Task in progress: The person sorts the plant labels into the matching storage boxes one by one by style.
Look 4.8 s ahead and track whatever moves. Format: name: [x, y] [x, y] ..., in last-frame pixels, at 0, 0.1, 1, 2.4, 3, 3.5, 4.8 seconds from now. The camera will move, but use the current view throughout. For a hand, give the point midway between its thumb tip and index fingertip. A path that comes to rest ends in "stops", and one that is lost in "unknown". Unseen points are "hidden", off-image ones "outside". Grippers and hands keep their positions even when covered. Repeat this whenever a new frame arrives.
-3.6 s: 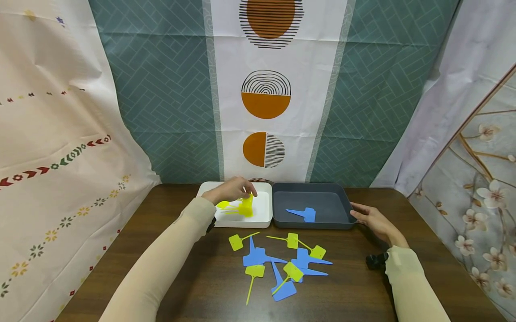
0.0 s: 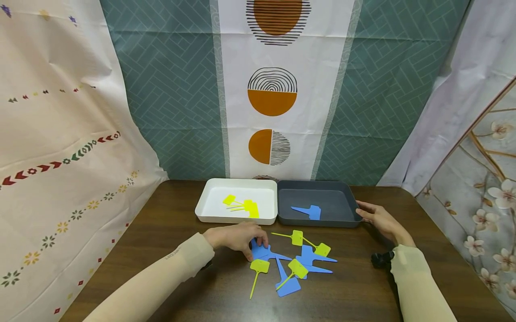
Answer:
blue plant label: [258, 250] [258, 250] [256, 251] [266, 232] [281, 207] [291, 197] [304, 207]
left hand: [258, 255] [258, 255] [258, 249] [265, 232] [278, 206] [287, 196] [304, 196]

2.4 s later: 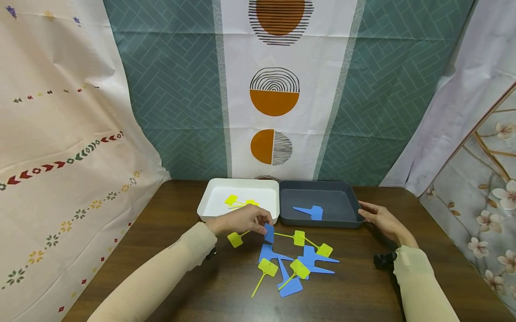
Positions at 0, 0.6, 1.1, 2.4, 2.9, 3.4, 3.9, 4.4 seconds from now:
blue plant label: [268, 233] [283, 207] [293, 197] [306, 207] stops
left hand: [267, 232] [280, 206] [289, 196] [306, 196] [302, 196] [292, 201] [285, 207] [274, 218]

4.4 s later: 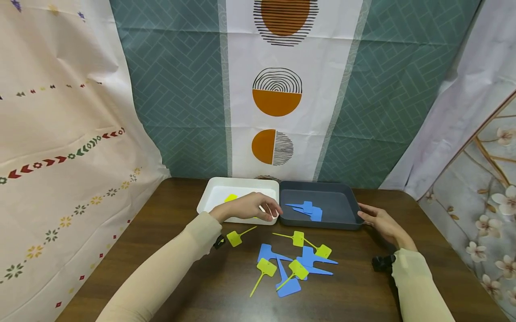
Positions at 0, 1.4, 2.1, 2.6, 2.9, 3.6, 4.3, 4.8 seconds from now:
yellow plant label: [235, 238] [235, 238] [237, 237] [237, 237] [237, 237] [240, 236] [242, 213] [243, 195]
left hand: [274, 218] [239, 237] [238, 242] [237, 242] [236, 242] [241, 236] [243, 212] [244, 194]

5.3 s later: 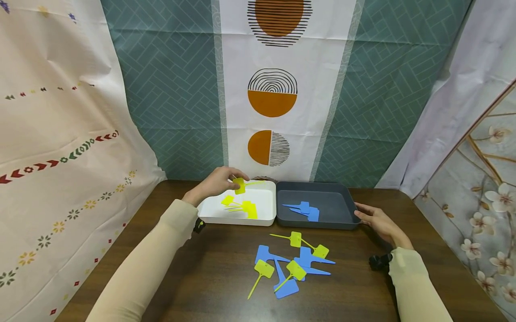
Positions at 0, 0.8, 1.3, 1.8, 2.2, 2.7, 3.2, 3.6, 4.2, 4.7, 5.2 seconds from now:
yellow plant label: [240, 186] [240, 188] [240, 189] [244, 199] stops
left hand: [240, 184] [240, 186] [240, 187] [238, 188] [239, 190] [241, 192] [247, 195] [261, 207] [276, 231] [281, 250] [281, 262]

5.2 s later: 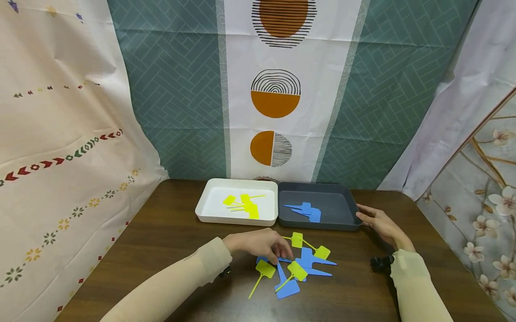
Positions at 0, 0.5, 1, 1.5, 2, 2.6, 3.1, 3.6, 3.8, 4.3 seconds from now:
blue plant label: [286, 286] [286, 286] [289, 284] [292, 280] [288, 278] [284, 275] [281, 254] [291, 228] [295, 221] [300, 207]
left hand: [283, 263] [282, 265] [279, 268] [279, 265] [277, 263] [277, 262] [273, 242] [280, 219] [283, 213] [287, 200]

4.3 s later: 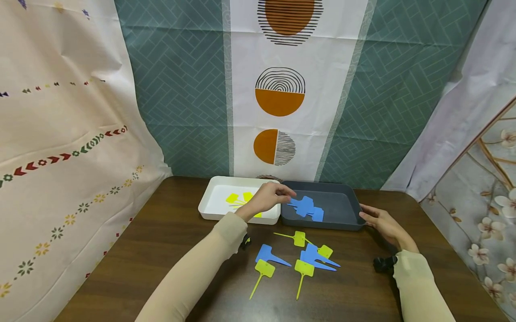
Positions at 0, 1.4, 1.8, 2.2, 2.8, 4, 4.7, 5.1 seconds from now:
left hand: [290, 198] [301, 193] [295, 195] [290, 196] [283, 203] [268, 239] [266, 261] [264, 270]

